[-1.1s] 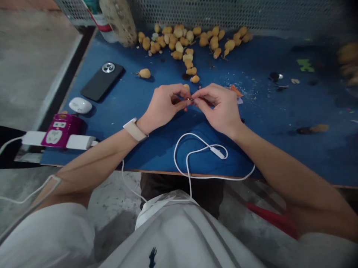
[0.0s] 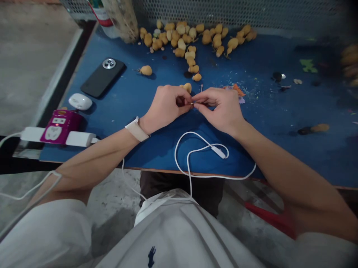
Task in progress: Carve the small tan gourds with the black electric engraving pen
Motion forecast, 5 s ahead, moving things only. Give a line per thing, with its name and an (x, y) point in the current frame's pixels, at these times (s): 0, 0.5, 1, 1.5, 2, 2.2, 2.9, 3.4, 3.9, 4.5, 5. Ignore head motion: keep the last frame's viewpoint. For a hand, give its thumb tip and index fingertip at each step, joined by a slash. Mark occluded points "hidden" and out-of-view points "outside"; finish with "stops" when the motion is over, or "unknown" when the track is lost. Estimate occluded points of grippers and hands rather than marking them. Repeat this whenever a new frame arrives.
black electric engraving pen with white cord: hidden hidden (219, 112) (214, 99) (214, 98) (214, 99) (215, 99) (215, 99) (216, 99) (215, 100) (214, 103)
small metal engraving bit: (192, 103) (194, 104) (193, 93) (188, 85) (190, 85) (193, 88) (193, 89) (193, 90) (194, 89) (194, 91) (197, 99)
left hand: (189, 107)/(190, 106) (199, 104)/(194, 107) (199, 91)/(192, 93) (195, 78)/(189, 86) (196, 83)/(190, 87) (197, 84)/(191, 88) (197, 93)/(192, 89) (192, 90)/(190, 88) (195, 90)/(192, 90) (194, 91)/(193, 91) (197, 102)/(197, 100)
right hand: (192, 105)/(190, 104) (189, 102)/(194, 104) (207, 119)/(212, 111) (199, 106)/(199, 97) (197, 104)/(196, 95) (197, 105)/(196, 94) (199, 104)/(193, 92) (199, 104)/(193, 92) (199, 104)/(193, 93) (199, 105)/(192, 94) (196, 111)/(198, 96)

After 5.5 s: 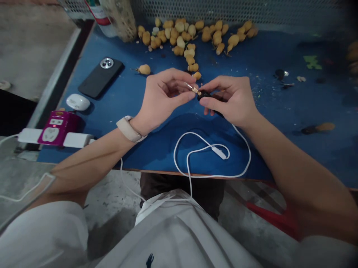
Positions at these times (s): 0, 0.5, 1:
black electric engraving pen with white cord: (212, 103) (209, 108) (207, 112)
left hand: (198, 99)/(195, 82) (200, 93)/(201, 66) (202, 90)/(203, 65)
right hand: (193, 107)/(199, 95) (200, 99)/(198, 97) (203, 97)/(196, 96)

